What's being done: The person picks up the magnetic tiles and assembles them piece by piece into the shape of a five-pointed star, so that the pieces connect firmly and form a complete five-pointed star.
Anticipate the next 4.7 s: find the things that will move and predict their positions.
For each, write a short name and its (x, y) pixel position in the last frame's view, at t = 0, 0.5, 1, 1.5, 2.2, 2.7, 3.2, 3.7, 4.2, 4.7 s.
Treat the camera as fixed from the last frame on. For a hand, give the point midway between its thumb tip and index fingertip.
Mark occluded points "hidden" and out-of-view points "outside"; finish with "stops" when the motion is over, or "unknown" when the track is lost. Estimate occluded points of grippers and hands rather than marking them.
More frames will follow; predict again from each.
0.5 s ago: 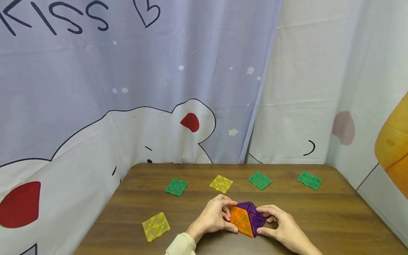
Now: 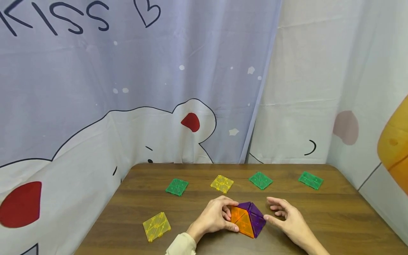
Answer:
orange and purple magnetic tile base: (248, 218) (248, 218) (247, 219) (247, 219) (248, 221) (248, 225) (248, 230) stops
green magnetic tile piece: (310, 180) (310, 180) (310, 180) (310, 180) (300, 193) (297, 195) (283, 201) (278, 203) (274, 203) (269, 204)
left hand: (236, 215) (236, 215) (236, 216) (236, 215) (236, 217) (235, 220) (234, 223) (242, 201) (253, 201) (255, 202)
right hand: (262, 204) (295, 186) (313, 178) (311, 179) (304, 188) (291, 193) (276, 199) (273, 202) stops

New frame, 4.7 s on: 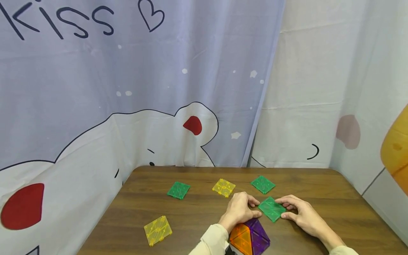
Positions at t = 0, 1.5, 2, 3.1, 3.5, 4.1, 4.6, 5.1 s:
orange and purple magnetic tile base: (250, 236) (250, 236) (250, 236) (247, 222) (248, 223) (248, 225) (248, 224) (247, 229)
green magnetic tile piece: (272, 209) (271, 209) (271, 209) (267, 212) (264, 215) (264, 216) (264, 217) (266, 226)
left hand: (257, 207) (258, 203) (246, 204) (238, 218) (238, 217) (238, 218) stops
right hand: (273, 207) (276, 205) (277, 204) (274, 205) (271, 207) (271, 207) (275, 196) (274, 186)

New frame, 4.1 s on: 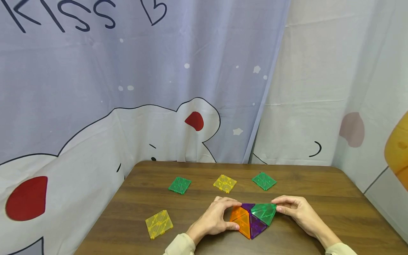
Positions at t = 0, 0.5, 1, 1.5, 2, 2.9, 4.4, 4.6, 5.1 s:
orange and purple magnetic tile base: (249, 220) (249, 220) (247, 224) (245, 228) (246, 233) stops
green magnetic tile piece: (264, 212) (265, 213) (266, 222) (264, 231) (267, 235) stops
green magnetic tile piece: (264, 181) (264, 181) (264, 181) (264, 181) (264, 180) (262, 189) (258, 195) stops
left hand: (239, 214) (238, 214) (237, 216) (235, 219) (236, 224) (235, 203) (247, 196) stops
right hand: (271, 204) (276, 193) (276, 182) (266, 179) (263, 182) (263, 187) (261, 192) stops

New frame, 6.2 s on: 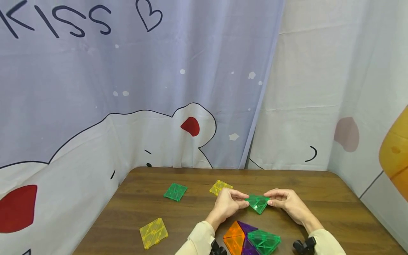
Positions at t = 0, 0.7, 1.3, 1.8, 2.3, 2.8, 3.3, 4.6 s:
orange and purple magnetic tile base: (244, 239) (244, 239) (243, 238) (240, 225) (240, 225) (240, 225) (241, 226) (243, 230)
green magnetic tile piece: (264, 241) (264, 241) (264, 241) (256, 235) (256, 234) (257, 234) (260, 236) (263, 241)
green magnetic tile piece: (258, 203) (258, 205) (258, 205) (257, 205) (258, 210) (256, 213) (256, 213) (260, 217)
left hand: (246, 200) (238, 201) (240, 234) (233, 223) (233, 222) (234, 221) (236, 224) (226, 199)
right hand: (262, 197) (263, 196) (263, 196) (263, 197) (263, 201) (261, 203) (261, 203) (261, 188)

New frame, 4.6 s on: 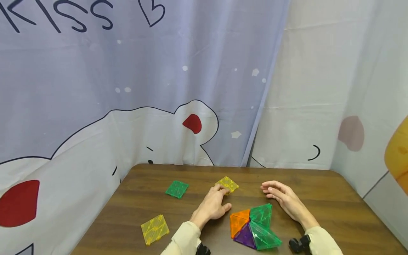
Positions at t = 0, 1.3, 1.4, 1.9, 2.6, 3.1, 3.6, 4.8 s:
yellow magnetic tile piece: (228, 185) (243, 197) (245, 198) stops
left hand: (228, 197) (233, 199) (234, 200) (236, 197) (236, 193) stops
right hand: (263, 186) (252, 194) (252, 194) (253, 194) (253, 192) (254, 192) (254, 192) (279, 218)

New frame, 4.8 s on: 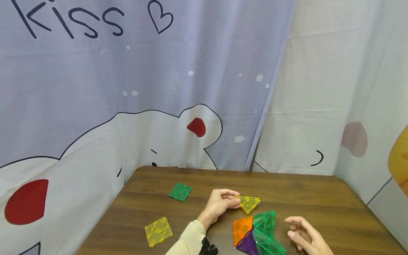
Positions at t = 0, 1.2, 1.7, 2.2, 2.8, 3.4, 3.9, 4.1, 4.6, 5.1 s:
orange and purple magnetic tile base: (247, 233) (252, 227) (251, 227) (252, 226) (256, 219) (256, 213) stops
green magnetic tile piece: (268, 245) (268, 219) (267, 219) (268, 219) (274, 217) (273, 219) stops
green magnetic tile piece: (265, 221) (251, 202) (251, 202) (252, 202) (262, 198) (274, 202) stops
yellow magnetic tile piece: (249, 203) (236, 209) (237, 211) (237, 210) (245, 200) (254, 193) stops
green magnetic tile piece: (180, 192) (180, 192) (180, 192) (180, 192) (180, 192) (180, 192) (180, 192) (180, 192) (184, 191) (209, 210)
left hand: (237, 196) (224, 201) (226, 203) (230, 206) (230, 198) (240, 197) (197, 178) (183, 182) (183, 188) (206, 204)
right hand: (282, 223) (271, 210) (272, 210) (271, 214) (275, 211) (276, 215) (280, 197) (270, 190) (224, 203) (221, 206)

